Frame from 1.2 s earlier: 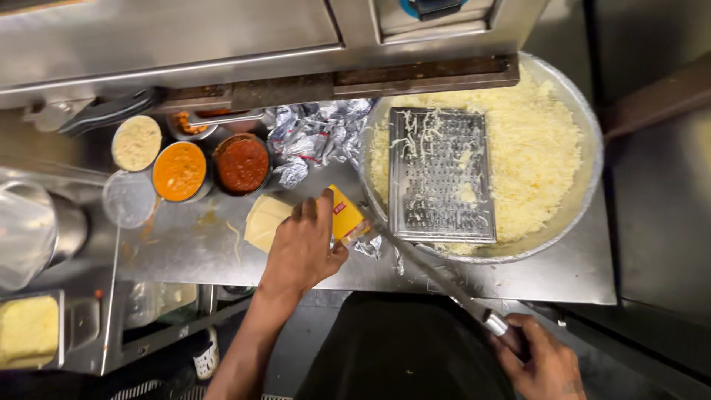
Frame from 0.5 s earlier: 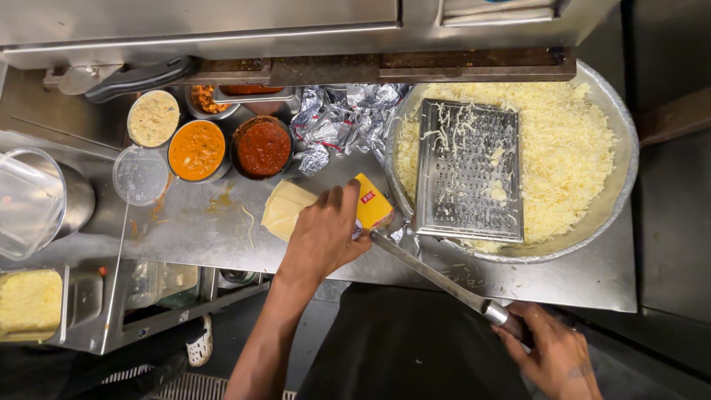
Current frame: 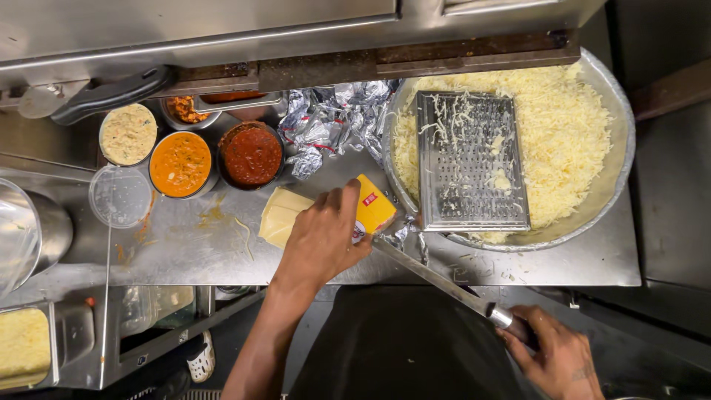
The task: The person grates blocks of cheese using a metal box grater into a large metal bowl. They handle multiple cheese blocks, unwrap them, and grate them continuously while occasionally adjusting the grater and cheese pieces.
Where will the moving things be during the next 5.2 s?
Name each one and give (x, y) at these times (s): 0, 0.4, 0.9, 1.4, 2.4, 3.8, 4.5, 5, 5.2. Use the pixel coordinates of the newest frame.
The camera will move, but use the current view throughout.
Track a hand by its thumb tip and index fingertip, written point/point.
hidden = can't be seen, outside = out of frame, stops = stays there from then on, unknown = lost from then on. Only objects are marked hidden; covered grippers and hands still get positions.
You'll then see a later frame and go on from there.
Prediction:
long knife with dark handle: (453, 289) (451, 299) (450, 306) (448, 313) (386, 210) (402, 218) (399, 212) (413, 218) (385, 175)
left hand: (366, 237)/(354, 182) (361, 232)/(351, 181) (360, 236)/(353, 181) (361, 235)/(351, 177) (356, 234)/(342, 199) (378, 237)/(363, 180) (375, 230)/(345, 182) stops
right hand: (501, 332)/(517, 308) (493, 342)/(510, 323) (483, 353)/(500, 340) (477, 360)/(493, 349) (405, 250)/(424, 238) (419, 253)/(431, 248) (415, 255)/(430, 240) (420, 246)/(432, 235) (414, 215)/(428, 205)

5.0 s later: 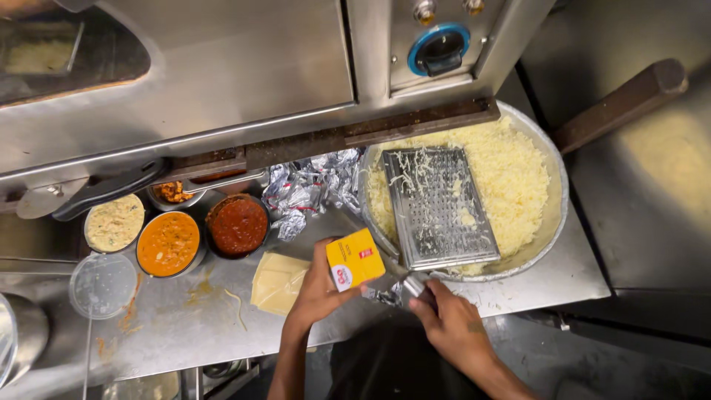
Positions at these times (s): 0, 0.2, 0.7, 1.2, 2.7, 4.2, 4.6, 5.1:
long knife with dark handle: (397, 270) (367, 233) (534, 236) (552, 261) stops
yellow cheese box: (354, 260) (348, 262) (336, 259) (344, 250) (342, 270) (341, 278) (360, 287) (359, 285)
left hand: (361, 288)/(337, 243) (359, 290)/(334, 242) (348, 290)/(326, 228) (336, 265)/(312, 226) (349, 289)/(318, 256) (319, 294)/(307, 269) (346, 266)/(340, 257) (347, 265)/(349, 265)
right hand: (407, 294)/(416, 283) (397, 266)/(408, 255) (517, 282)/(533, 280) (554, 254)/(575, 245) (361, 260)/(344, 240) (350, 261)/(363, 263) (375, 272)/(380, 269) (375, 264)/(379, 266)

